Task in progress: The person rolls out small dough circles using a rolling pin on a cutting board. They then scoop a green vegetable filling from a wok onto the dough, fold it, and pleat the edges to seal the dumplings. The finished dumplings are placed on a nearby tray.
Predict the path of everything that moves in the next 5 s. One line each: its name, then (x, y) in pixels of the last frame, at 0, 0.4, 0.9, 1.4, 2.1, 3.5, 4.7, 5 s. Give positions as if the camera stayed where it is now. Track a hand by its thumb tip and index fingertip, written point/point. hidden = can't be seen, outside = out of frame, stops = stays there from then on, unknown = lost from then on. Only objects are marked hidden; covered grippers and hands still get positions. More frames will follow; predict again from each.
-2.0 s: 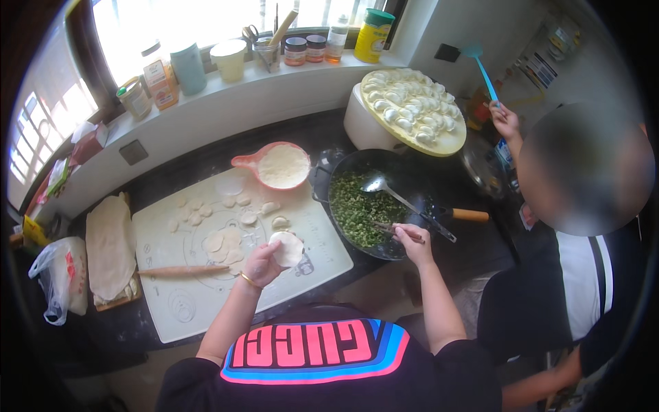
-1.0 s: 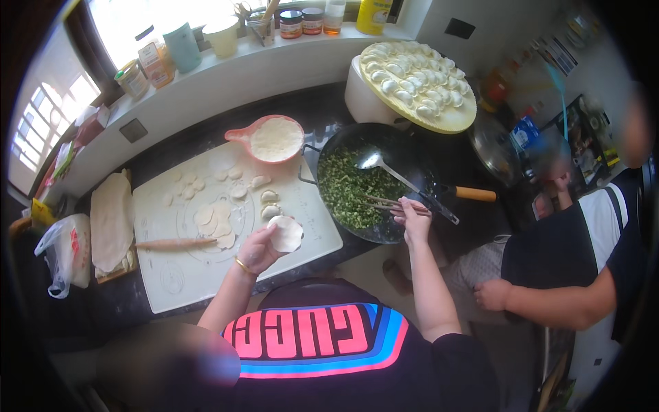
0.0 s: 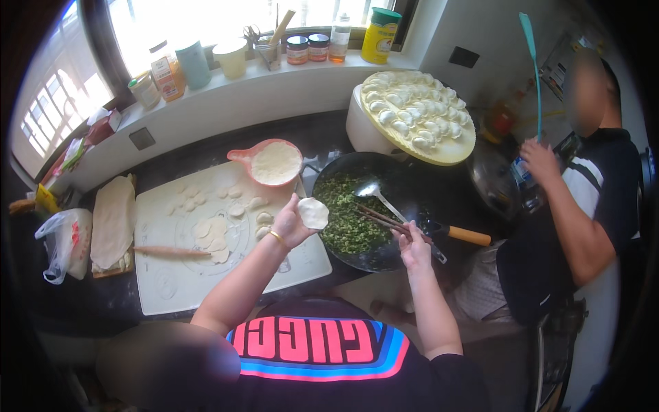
pair of brown chopsticks: (389, 222) (379, 228) (406, 228) (405, 225) (402, 220) hidden (370, 255) (370, 255)
round dough wrapper (dumpling): (312, 214) (349, 207) (351, 215) (354, 221) (381, 225) (297, 236) (159, 277) (154, 286)
left hand: (293, 192)/(317, 198) (331, 184)/(357, 190) (331, 190)/(357, 199) (334, 196)/(362, 205) (362, 197)/(391, 212) (277, 211)/(308, 219) (147, 257)/(167, 261) (143, 277)/(161, 274)
right hand: (413, 222)/(407, 225) (398, 251)/(401, 246) (438, 232)/(430, 232) (441, 225)/(434, 228) (452, 208)/(447, 213) (316, 239)/(316, 234) (169, 292)/(160, 284) (162, 291)/(160, 286)

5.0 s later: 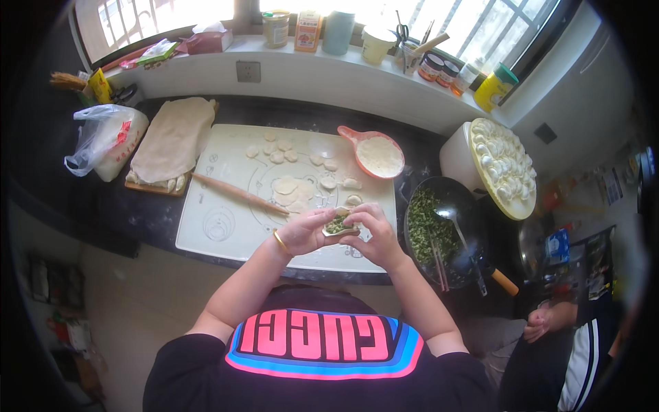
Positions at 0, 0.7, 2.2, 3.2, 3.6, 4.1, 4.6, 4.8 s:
round dough wrapper (dumpling): (339, 224) (350, 213) (421, 225) (418, 224) (399, 223) (379, 222) (376, 214) (382, 212)
left hand: (332, 209)/(353, 213) (357, 225)/(368, 204) (420, 227)/(422, 218) (421, 233)/(422, 215) (405, 235)/(403, 209) (388, 233)/(385, 205) (378, 227)/(379, 210) (379, 224)/(383, 208)
right hand: (347, 233)/(352, 226) (359, 215)/(362, 210) (430, 224)/(432, 222) (429, 221)/(430, 220) (411, 223)/(413, 220) (390, 225)/(393, 221) (386, 218)/(387, 213) (394, 215)/(395, 209)

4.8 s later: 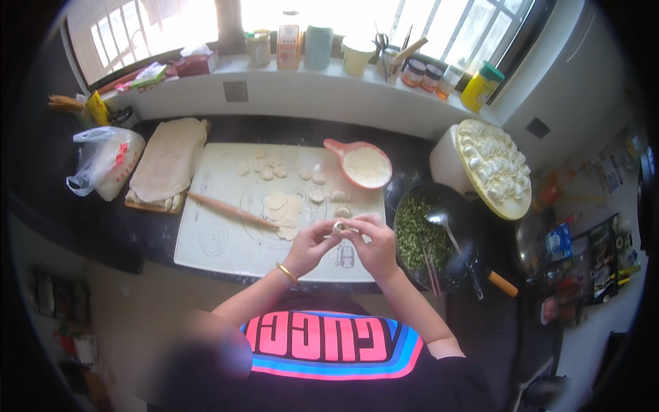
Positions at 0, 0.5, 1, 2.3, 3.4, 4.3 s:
round dough wrapper (dumpling): (340, 228) (338, 227) (340, 233) (326, 245) (323, 246) (370, 246)
left hand: (338, 239)/(343, 224) (337, 241)/(342, 219) (338, 245)/(345, 217) (332, 259)/(332, 226) (325, 256)/(324, 223) (367, 257)/(367, 232)
right hand: (349, 230)/(350, 224) (346, 229)/(349, 225) (346, 235)/(347, 227) (333, 247)/(335, 243) (330, 247)/(332, 244) (370, 245)/(371, 244)

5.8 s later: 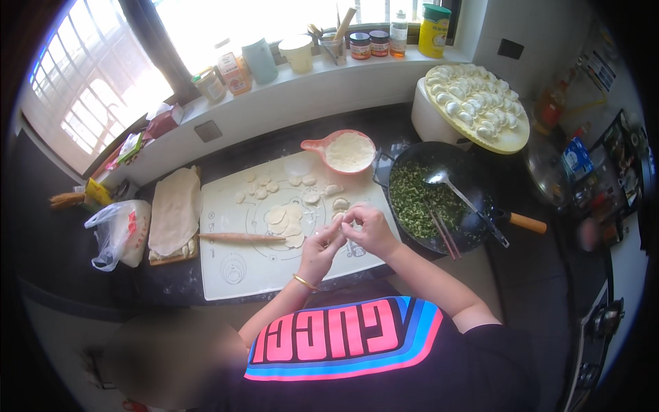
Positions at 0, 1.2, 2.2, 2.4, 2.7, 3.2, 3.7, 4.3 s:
round dough wrapper: (275, 215) (275, 215) (275, 215) (275, 215) (275, 213) (284, 218) (338, 238) (383, 235)
left hand: (344, 238)/(339, 215) (331, 225)/(332, 214) (268, 231)/(265, 221) (252, 234)/(246, 225) (249, 205)/(240, 199) (247, 216)/(248, 216) (301, 243)/(309, 241) (397, 226)/(411, 222)
right hand: (345, 224)/(348, 222) (346, 233)/(350, 226) (314, 224)/(315, 213) (315, 228)/(317, 213) (310, 229)/(314, 216) (291, 226)/(296, 222) (312, 237)/(312, 234) (464, 239)/(459, 238)

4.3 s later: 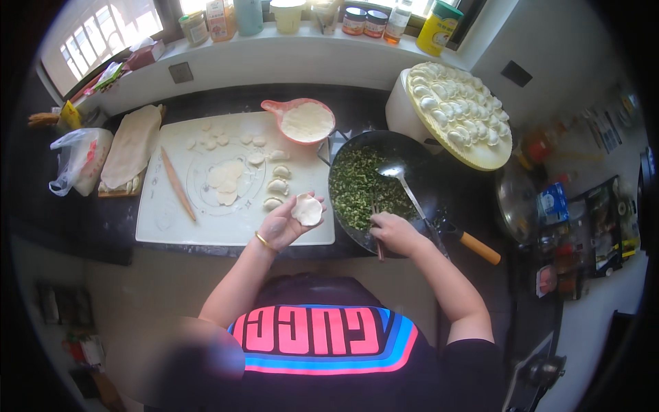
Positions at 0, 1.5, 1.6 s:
pair of brown chopsticks: (377, 230) (396, 206) (399, 206)
round dough wrapper: (307, 210) (329, 199) (330, 198)
left hand: (292, 192)/(314, 193) (316, 181)/(345, 183) (318, 179)/(346, 182)
right hand: (381, 235)/(376, 231) (429, 206)/(424, 207) (432, 206)/(426, 206)

